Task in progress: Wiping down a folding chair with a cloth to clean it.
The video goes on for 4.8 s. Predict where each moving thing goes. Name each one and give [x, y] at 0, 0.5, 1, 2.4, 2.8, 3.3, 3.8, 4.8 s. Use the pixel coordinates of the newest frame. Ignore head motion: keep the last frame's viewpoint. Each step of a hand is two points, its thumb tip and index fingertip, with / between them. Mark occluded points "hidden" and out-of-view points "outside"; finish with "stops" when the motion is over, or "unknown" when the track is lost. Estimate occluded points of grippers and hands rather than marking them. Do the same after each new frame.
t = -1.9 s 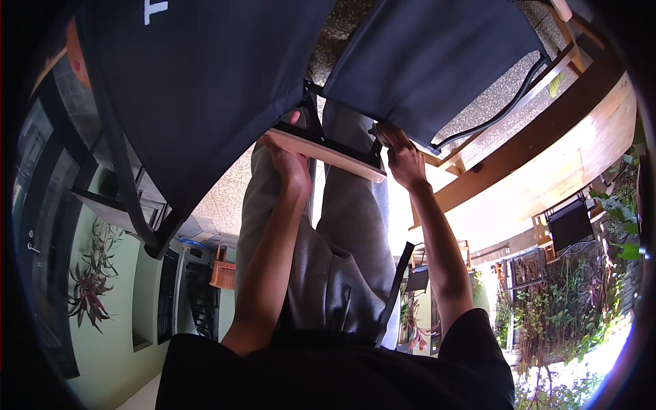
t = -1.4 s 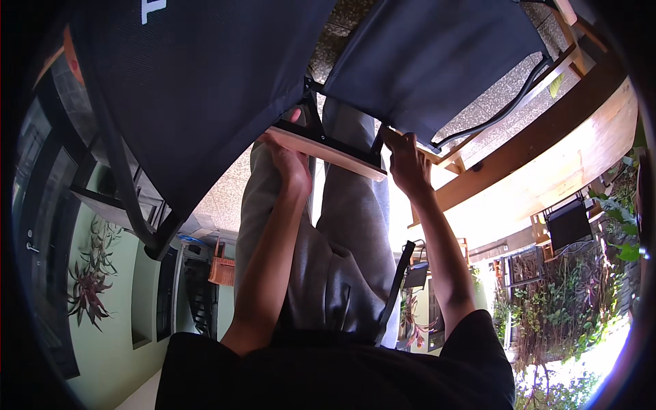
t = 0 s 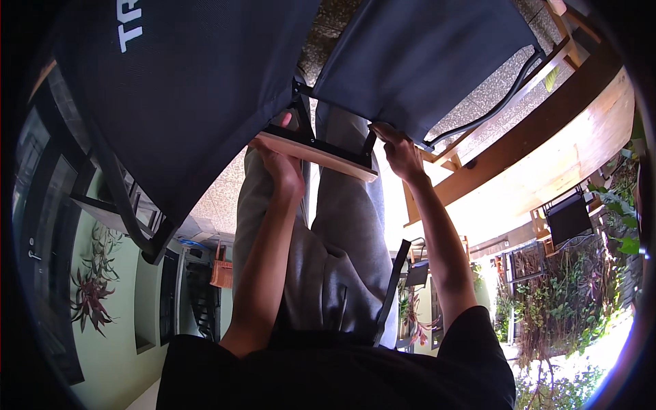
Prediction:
beige cleaning cloth: [381, 130] [375, 161] [355, 148] [394, 159] [321, 110] [328, 128] [315, 114] [324, 109]
left hand: [246, 137]/[259, 116] [248, 136]/[261, 116] [246, 136]/[259, 115] [253, 134]/[266, 118] stops
right hand: [391, 140]/[381, 123] [379, 176]/[368, 158] [367, 163]/[344, 150] [401, 168]/[383, 157] [322, 113]/[313, 101] [341, 141]/[317, 132] [325, 117]/[307, 104] [316, 107]/[311, 98]

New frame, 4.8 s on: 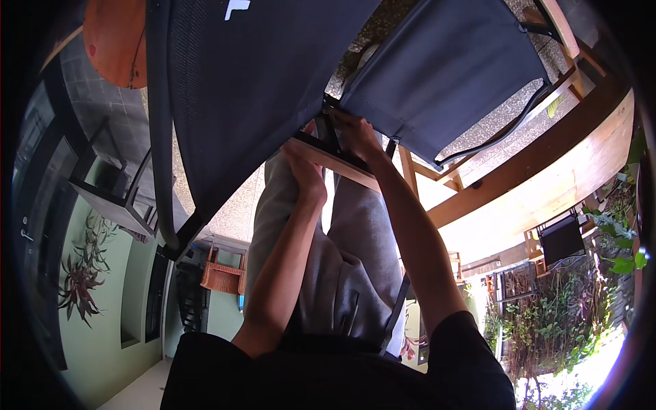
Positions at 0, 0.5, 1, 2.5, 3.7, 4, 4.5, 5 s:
beige cleaning cloth: [342, 121] [336, 127] [341, 119] [373, 160] [404, 152] [398, 172] [323, 134] [340, 137]
right hand: [335, 119]/[330, 109] [346, 139]/[329, 130] [343, 123]/[328, 110] [384, 171]/[362, 160] [409, 165]/[398, 143] [402, 178]/[391, 168] [327, 152]/[309, 137] [349, 153]/[326, 138]

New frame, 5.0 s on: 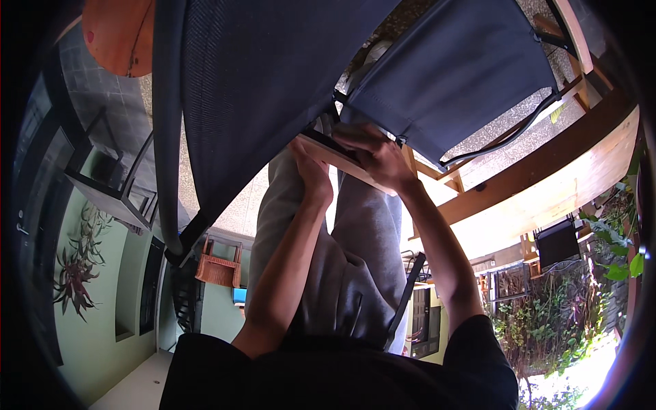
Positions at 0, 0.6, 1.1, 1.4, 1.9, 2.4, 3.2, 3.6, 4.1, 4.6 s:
beige cleaning cloth: [351, 134] [354, 134] [336, 120] [348, 127] [349, 128] [347, 107] [365, 140] [371, 139] [357, 138] [391, 145]
right hand: [359, 151]/[337, 134] [369, 149]/[343, 140] [351, 126]/[334, 119] [359, 132]/[336, 132] [368, 138]/[339, 130] [358, 120]/[337, 116] [334, 125]/[338, 136] [342, 127]/[350, 141] [328, 113]/[329, 124] [390, 142]/[380, 133]

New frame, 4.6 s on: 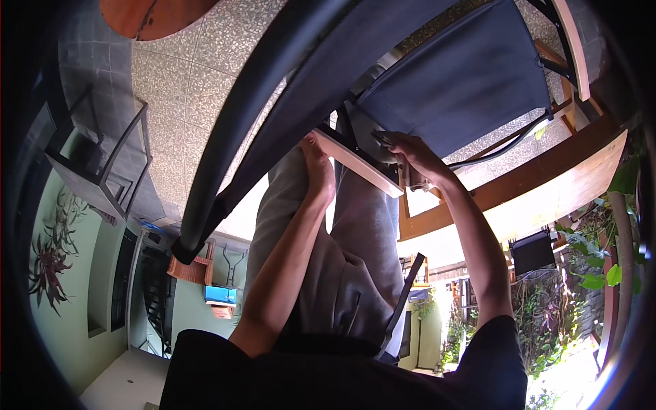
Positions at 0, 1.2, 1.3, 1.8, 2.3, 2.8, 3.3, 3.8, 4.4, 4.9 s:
beige cleaning cloth: [390, 149] [346, 127] [352, 133] [351, 127] [369, 149] [366, 166] [390, 182] [392, 179] [390, 157] [388, 167]
right hand: [389, 145]/[379, 136] [346, 108]/[335, 111] [352, 114]/[341, 113] [348, 109]/[337, 108] [364, 138]/[349, 135] [353, 148]/[354, 160] [369, 162]/[372, 161] [366, 159]/[370, 171] [395, 178]/[381, 166] [392, 186]/[379, 171]

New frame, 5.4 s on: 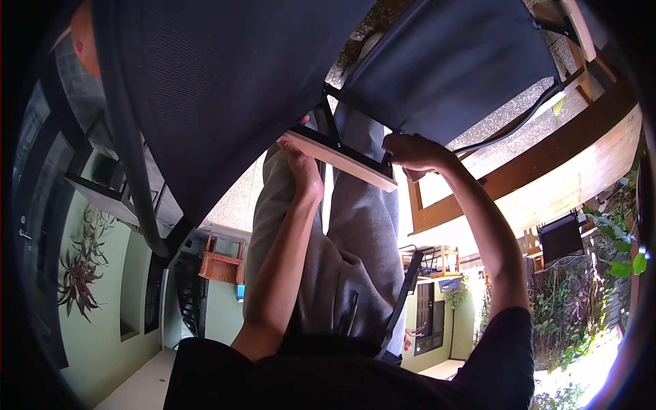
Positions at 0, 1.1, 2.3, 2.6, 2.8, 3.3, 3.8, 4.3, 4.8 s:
beige cleaning cloth: [412, 170] [336, 118] [341, 95] [341, 90] [344, 90] [345, 95] [370, 96] [349, 133] [334, 117]
right hand: [394, 156]/[384, 143] [324, 95]/[324, 83] [333, 95]/[332, 78] [333, 115]/[336, 96] [334, 112]/[338, 95] [346, 121]/[336, 98] [370, 119]/[369, 96] [340, 112]/[333, 117] [336, 92]/[319, 99]

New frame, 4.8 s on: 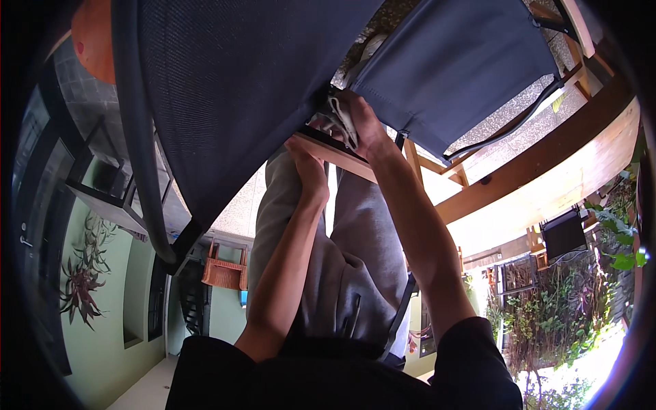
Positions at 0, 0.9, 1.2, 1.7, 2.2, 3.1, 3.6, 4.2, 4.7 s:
beige cleaning cloth: [338, 119] [408, 169] [401, 142] [377, 157] [375, 148] [390, 110] [371, 151] [379, 111] [384, 98]
left hand: [283, 137]/[291, 122] [307, 140]/[308, 143] [374, 173]/[375, 166] [403, 136]/[404, 130] [396, 133]/[393, 128] [392, 122]/[384, 119] [402, 133]/[392, 127] [399, 129]/[389, 127] [400, 135]/[389, 131]
right hand: [340, 94]/[323, 101] [407, 163]/[393, 146] [407, 140]/[399, 124] [387, 156]/[395, 134] [369, 159]/[379, 135] [373, 116]/[390, 109] [358, 158]/[387, 143] [391, 112]/[404, 103] [396, 100]/[404, 93]

